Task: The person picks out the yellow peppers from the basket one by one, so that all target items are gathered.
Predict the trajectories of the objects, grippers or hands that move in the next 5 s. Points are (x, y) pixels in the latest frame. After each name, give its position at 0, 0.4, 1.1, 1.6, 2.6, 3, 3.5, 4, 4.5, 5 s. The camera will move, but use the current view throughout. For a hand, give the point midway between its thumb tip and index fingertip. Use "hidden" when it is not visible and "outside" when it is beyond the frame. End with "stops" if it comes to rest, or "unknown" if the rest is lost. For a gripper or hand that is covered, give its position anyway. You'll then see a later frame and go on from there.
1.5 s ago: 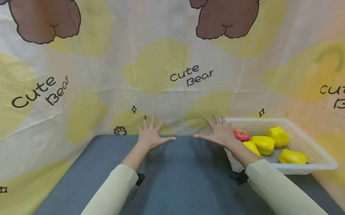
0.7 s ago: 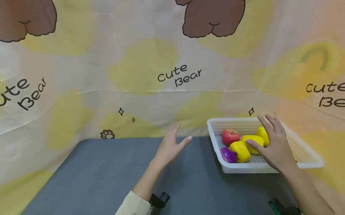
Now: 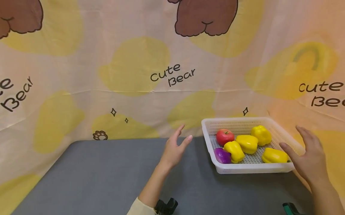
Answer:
white plastic basket: (252, 145) (252, 145) (245, 146) (236, 145) (213, 146) (199, 146) (183, 146) (166, 147) (163, 146) (163, 146)
yellow bell pepper: (275, 156) (275, 156) (269, 157) (260, 156) (237, 156) (224, 157) (207, 157) (191, 158) (185, 157) (186, 158)
yellow bell pepper: (234, 151) (234, 151) (228, 152) (219, 151) (197, 153) (184, 153) (168, 153) (151, 154) (148, 152) (147, 152)
left hand: (186, 130) (207, 144) (206, 146) (196, 147) (172, 150) (157, 151) (140, 152) (122, 153) (116, 152) (116, 150)
right hand: (289, 135) (289, 138) (284, 143) (284, 149) (262, 151) (247, 152) (228, 152) (208, 154) (200, 153) (201, 154)

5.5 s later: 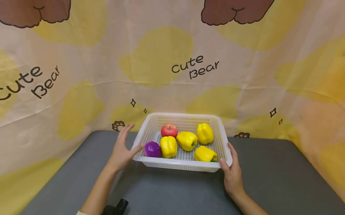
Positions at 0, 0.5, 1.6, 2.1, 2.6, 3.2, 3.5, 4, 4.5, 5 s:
left hand: (138, 134) (167, 127) (202, 130) (206, 135) (208, 138) (208, 143) (209, 146) (212, 153) (210, 152) (207, 147)

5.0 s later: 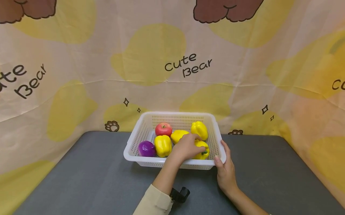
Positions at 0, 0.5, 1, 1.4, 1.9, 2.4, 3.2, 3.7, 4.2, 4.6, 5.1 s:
yellow bell pepper: (200, 150) (198, 140) (182, 132) (156, 127) (140, 123) (127, 123) (118, 134) (118, 139) (118, 139) stops
left hand: (202, 145) (196, 134) (178, 125) (149, 121) (131, 117) (119, 118) (108, 128) (107, 134) (107, 132) (105, 132) (113, 134)

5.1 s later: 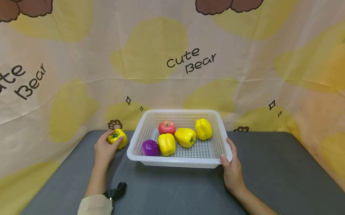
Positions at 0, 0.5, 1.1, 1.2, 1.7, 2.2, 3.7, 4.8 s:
yellow bell pepper: (118, 139) (120, 137) (119, 138) (119, 138) (120, 135) (128, 130) (126, 130) (125, 129)
left hand: (115, 134) (119, 134) (117, 133) (117, 133) (118, 133) (119, 130) (123, 127) (123, 127)

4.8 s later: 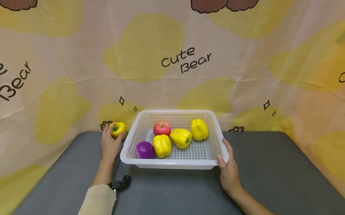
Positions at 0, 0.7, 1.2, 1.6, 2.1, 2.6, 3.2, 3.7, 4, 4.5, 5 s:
left hand: (116, 128) (111, 126) (114, 118) (133, 117) (153, 125) (163, 136) (165, 143) (165, 147) (166, 149) stops

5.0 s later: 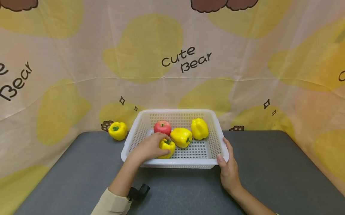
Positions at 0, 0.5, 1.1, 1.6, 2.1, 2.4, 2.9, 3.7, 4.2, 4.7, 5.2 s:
yellow bell pepper: (167, 148) (166, 147) (166, 147) (166, 142) (152, 129) (139, 123) (120, 121) (113, 127) (111, 130) (107, 135) (105, 142)
left hand: (168, 148) (169, 147) (169, 145) (168, 139) (153, 127) (140, 121) (121, 117) (113, 122) (111, 126) (108, 131) (105, 137)

